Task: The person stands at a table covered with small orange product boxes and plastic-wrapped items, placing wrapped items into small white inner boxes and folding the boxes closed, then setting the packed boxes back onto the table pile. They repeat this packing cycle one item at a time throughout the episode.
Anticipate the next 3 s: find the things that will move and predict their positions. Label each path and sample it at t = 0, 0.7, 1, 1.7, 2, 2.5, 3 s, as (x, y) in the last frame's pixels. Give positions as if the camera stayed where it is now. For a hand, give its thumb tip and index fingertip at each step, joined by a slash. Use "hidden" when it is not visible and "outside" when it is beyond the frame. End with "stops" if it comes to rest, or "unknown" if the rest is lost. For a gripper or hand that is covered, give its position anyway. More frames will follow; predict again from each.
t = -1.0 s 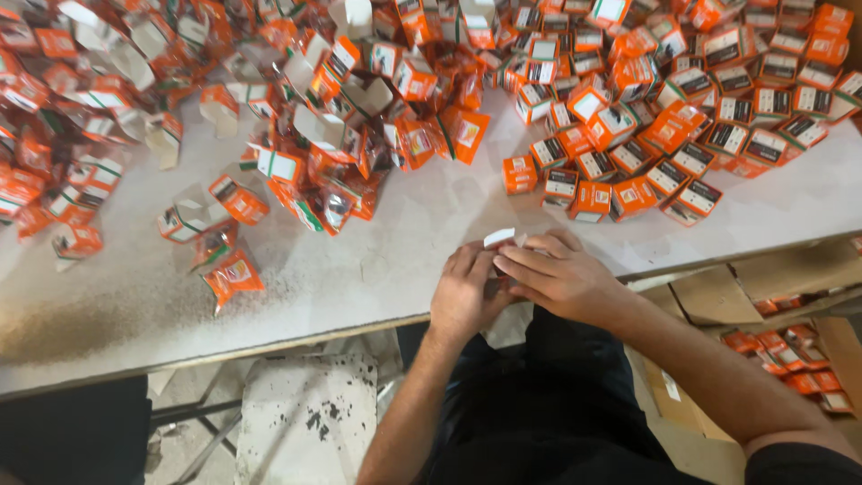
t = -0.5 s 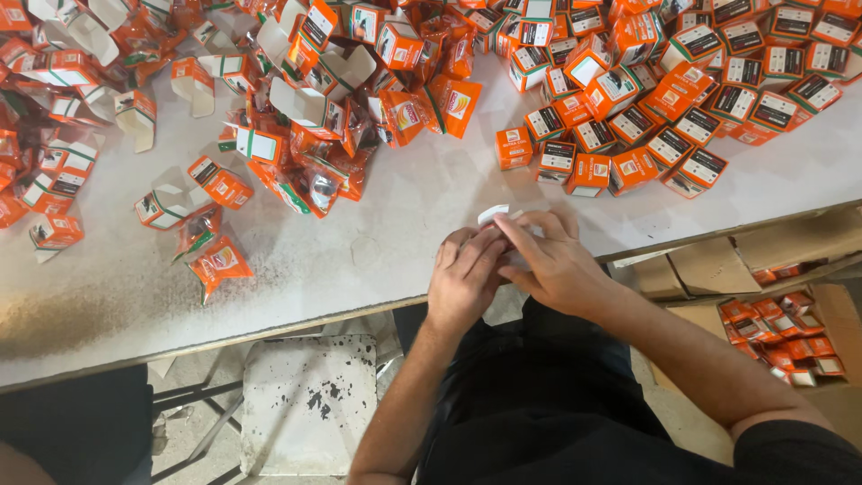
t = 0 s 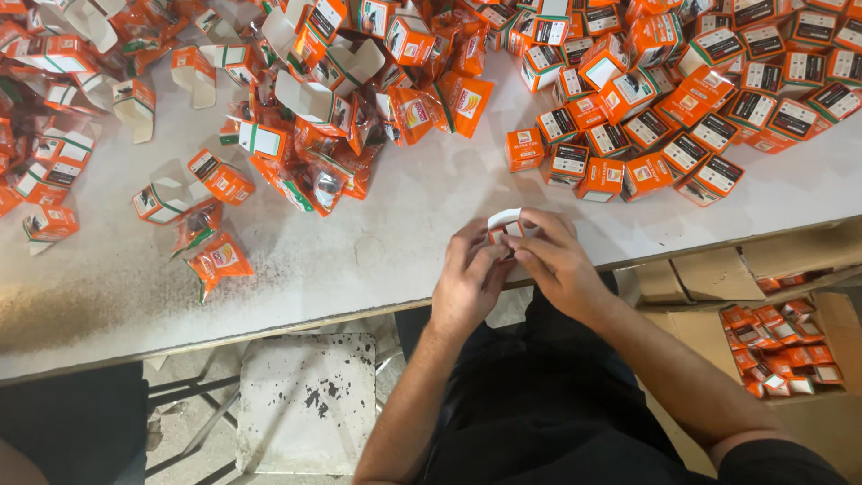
small orange product box: (505, 230) (511, 247) (509, 245) (566, 155) (596, 108) stops
orange plastic-wrapped item: (411, 113) (411, 113) (411, 113) (370, 171) (353, 194) (520, 215) hidden
open orange box with white flaps: (311, 104) (311, 104) (311, 104) (311, 104) (311, 104) (402, 142) (493, 212)
left hand: (511, 262)/(502, 248) (504, 269)/(488, 242) (502, 270)/(502, 257) (424, 126)/(424, 115) (368, 172)/(362, 155) (387, 166)/(376, 147) (478, 238)/(505, 190)
right hand: (517, 256)/(510, 237) (518, 265)/(511, 249) (517, 270)/(511, 252) (544, 137)/(549, 107) (450, 258)/(439, 216) (488, 269)/(490, 251) (499, 236)/(499, 228)

